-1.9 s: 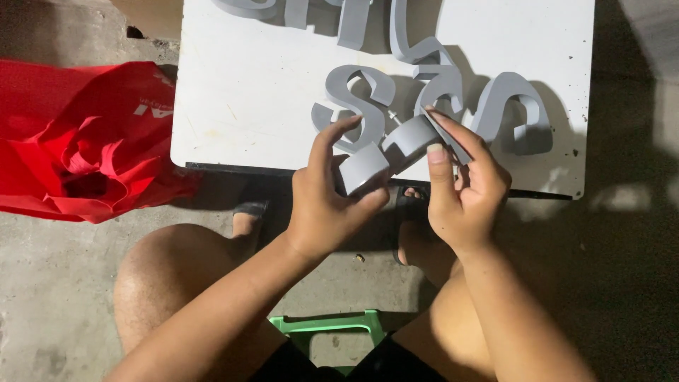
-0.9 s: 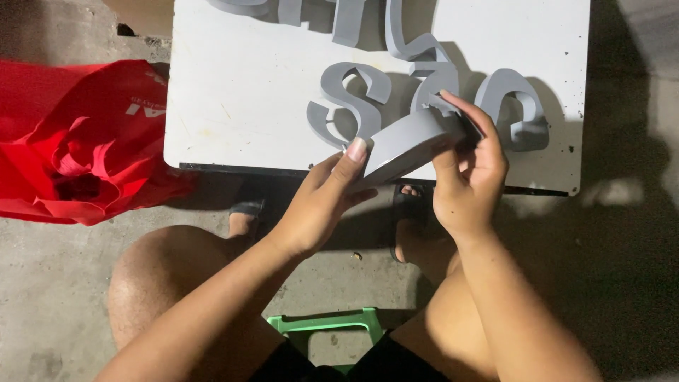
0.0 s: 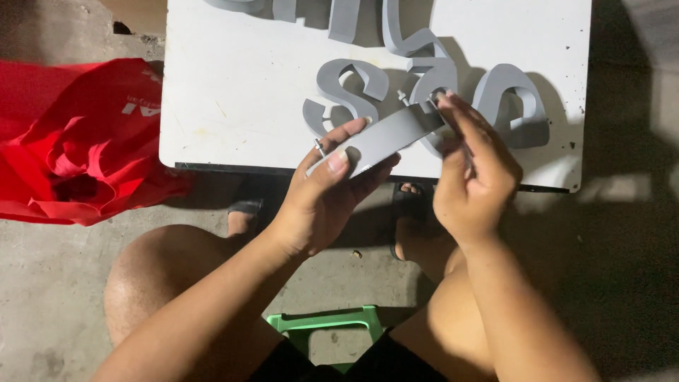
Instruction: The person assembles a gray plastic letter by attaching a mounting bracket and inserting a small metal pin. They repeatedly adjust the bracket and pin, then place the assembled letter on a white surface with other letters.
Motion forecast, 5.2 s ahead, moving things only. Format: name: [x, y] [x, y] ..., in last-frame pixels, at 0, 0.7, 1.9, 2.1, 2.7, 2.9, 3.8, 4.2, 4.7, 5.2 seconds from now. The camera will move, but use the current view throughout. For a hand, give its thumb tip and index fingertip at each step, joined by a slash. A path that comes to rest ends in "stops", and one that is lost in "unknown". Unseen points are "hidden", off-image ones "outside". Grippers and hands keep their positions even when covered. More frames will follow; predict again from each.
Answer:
gray letter e with mounting pins: [380, 143] [378, 144] [379, 158] [384, 173] [383, 205] [390, 205] [451, 194] [406, 181] [380, 168] [385, 155]
small dark gray sandpaper piece: [441, 111] hidden hidden hidden [457, 152] hidden hidden hidden [415, 137] [404, 136]
left hand: [343, 158]/[363, 127] [342, 150]/[363, 147] [337, 166]/[378, 128] [350, 198]/[385, 131] [344, 230]/[404, 162] [352, 239]/[400, 165] [434, 244]/[419, 171] [387, 204]/[378, 172] [390, 191]/[366, 162] [395, 174]/[378, 112]
right hand: [463, 135]/[449, 104] [395, 171]/[409, 164] [403, 174]/[408, 150] [480, 154]/[455, 132] [398, 217]/[412, 207] [468, 195]/[470, 184] [575, 135]/[523, 153] [509, 163]/[493, 132] [394, 190]/[389, 186] [408, 184]/[411, 191]

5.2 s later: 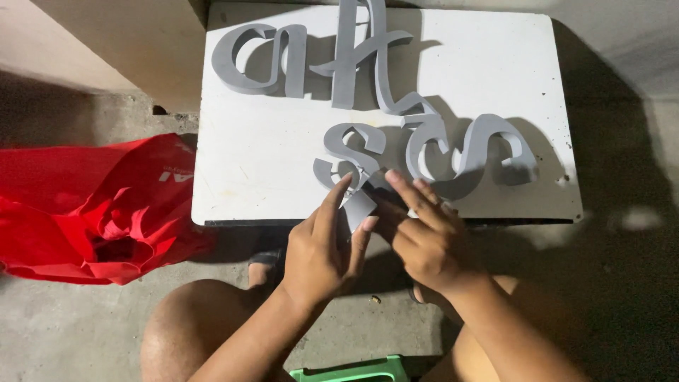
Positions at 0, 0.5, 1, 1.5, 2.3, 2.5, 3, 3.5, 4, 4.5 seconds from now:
gray letter e with mounting pins: [361, 204] [364, 205] [368, 207] [370, 218] [368, 215] [364, 228] [364, 230] [377, 214] [369, 219] [359, 223]
small dark gray sandpaper piece: [382, 185] [380, 189] hidden hidden [418, 184] [419, 192] [420, 211] [429, 188] [414, 176] hidden
left hand: [371, 219]/[351, 169] [375, 223]/[356, 175] [370, 229]/[356, 181] [372, 245]/[356, 190] [356, 243]/[341, 202] [378, 236]/[348, 214] [361, 235]/[339, 226] [380, 228]/[367, 200] [381, 234]/[358, 211] [372, 248]/[349, 221]
right hand: [389, 226]/[395, 232] [384, 223]/[376, 221] [393, 203]/[384, 194] [402, 225]/[386, 203] [428, 201]/[419, 174] [418, 242]/[407, 210] [428, 232]/[421, 193] [408, 215]/[426, 171] [430, 210]/[418, 178] [413, 257]/[395, 222]

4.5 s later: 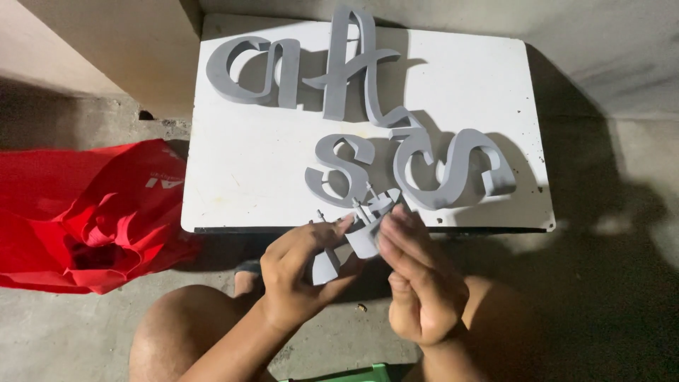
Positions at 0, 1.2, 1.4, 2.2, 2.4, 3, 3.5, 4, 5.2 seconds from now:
gray letter e with mounting pins: [348, 244] [358, 249] [365, 241] [365, 254] [367, 251] [365, 251] [361, 257] [365, 249] [368, 249]
left hand: [361, 269]/[339, 242] [373, 261]/[361, 235] [372, 253]/[363, 230] [375, 276]/[360, 242] [376, 269]/[359, 247] [367, 285]/[353, 252] [368, 290]/[351, 256] [375, 275]/[357, 250] [375, 275]/[355, 250]
right hand: [401, 280]/[384, 244] [382, 268]/[370, 243] [406, 243]/[390, 217] [416, 262]/[411, 233] [419, 256]/[404, 229] [432, 261]/[415, 235] [414, 281]/[405, 249] [423, 240]/[402, 216] [435, 237]/[410, 218]

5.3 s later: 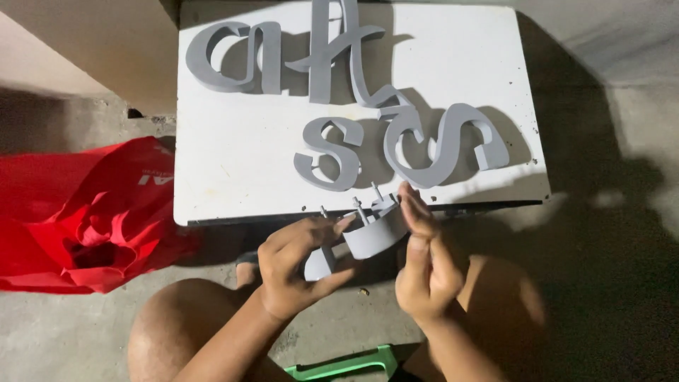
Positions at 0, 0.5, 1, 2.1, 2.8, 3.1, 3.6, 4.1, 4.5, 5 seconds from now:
gray letter e with mounting pins: [355, 241] [346, 231] [342, 233] [357, 234] [360, 237] [357, 237] [354, 232] [390, 241] [401, 238] [374, 226]
small dark gray sandpaper piece: [403, 211] [392, 207] [382, 202] [393, 212] hidden hidden hidden [439, 189] [449, 192] [398, 197]
left hand: [360, 265]/[338, 242] [361, 258]/[340, 229] [360, 250]/[344, 217] [365, 251]/[348, 228] [368, 260]/[349, 234] [363, 260]/[343, 237] [366, 248]/[345, 223] [385, 265]/[362, 245] [389, 260]/[366, 200] [368, 250]/[364, 219]
right hand: [418, 232]/[397, 206] [397, 223]/[380, 198] [357, 250]/[349, 231] [405, 230]/[389, 212] [416, 219]/[396, 211] [420, 218]/[402, 195] [421, 237]/[406, 204] [473, 186]/[427, 193] [494, 192]/[470, 189] [405, 235]/[389, 203]

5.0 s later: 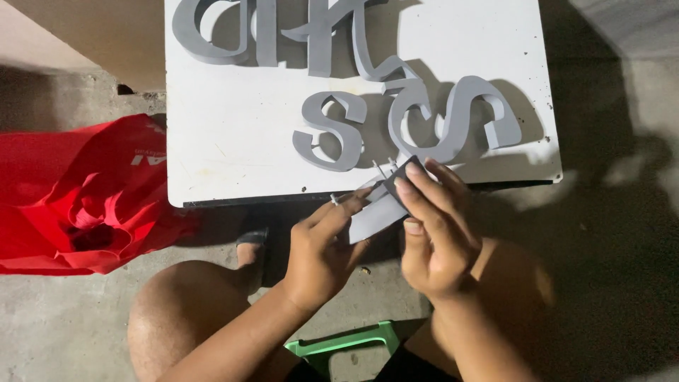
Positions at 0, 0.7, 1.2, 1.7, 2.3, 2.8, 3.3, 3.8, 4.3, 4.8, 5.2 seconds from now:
gray letter e with mounting pins: [379, 210] [363, 205] [369, 208] [369, 209] [376, 211] [364, 209] [370, 212] [361, 209] [375, 211] [394, 222] [409, 231]
small dark gray sandpaper piece: [406, 179] [389, 186] [397, 199] [388, 197] [405, 190] [389, 192] [399, 184] [384, 190] [409, 184] [491, 174] [459, 180]
left hand: [372, 236]/[368, 203] [366, 229]/[356, 191] [371, 233]/[361, 196] [375, 235]/[364, 201] [376, 236]/[368, 195] [368, 234]/[363, 196] [372, 231]/[364, 195] [370, 229]/[361, 193] [378, 229]/[374, 196] [390, 249]/[384, 214] [401, 264]/[400, 225]
right hand: [414, 220]/[397, 186] [366, 237]/[360, 219] [396, 226]/[392, 206] [358, 256]/[355, 231] [413, 207]/[403, 197] [369, 239]/[367, 216] [392, 222]/[381, 204] [364, 237]/[361, 212] [401, 221]/[393, 199] [524, 186]/[495, 167] [505, 175]/[466, 169]

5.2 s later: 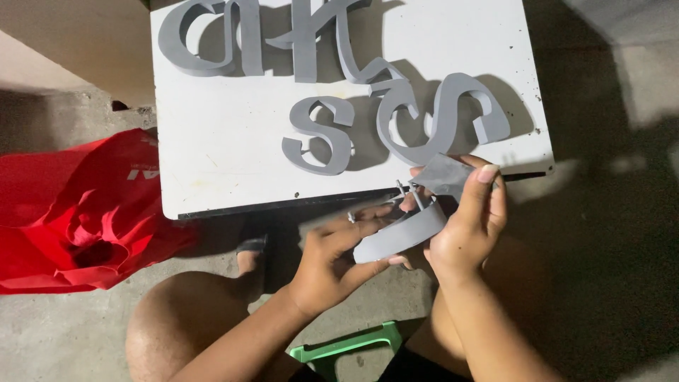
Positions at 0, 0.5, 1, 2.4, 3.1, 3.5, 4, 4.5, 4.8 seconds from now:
gray letter e with mounting pins: [399, 230] [397, 230] [365, 224] [343, 222] [347, 222] [350, 216] [350, 202] [327, 183] [331, 185]
small dark gray sandpaper piece: [446, 176] [428, 187] [402, 218] [363, 205] [363, 220] [367, 221] [390, 203] [375, 205] [382, 206]
left hand: [392, 264]/[390, 225] [395, 264]/[397, 275] [385, 258]/[361, 241] [360, 237]/[355, 208] [357, 243]/[348, 239] [360, 245]/[353, 233] [370, 245]/[345, 237] [361, 217]/[332, 223] [375, 236]/[331, 237]
right hand: [490, 169]/[452, 165] [464, 183]/[434, 168] [412, 243]/[395, 203] [346, 238]/[341, 218] [367, 242]/[367, 216] [382, 248]/[374, 216] [399, 218]/[382, 180] [388, 235]/[379, 193] [382, 231]/[377, 198]

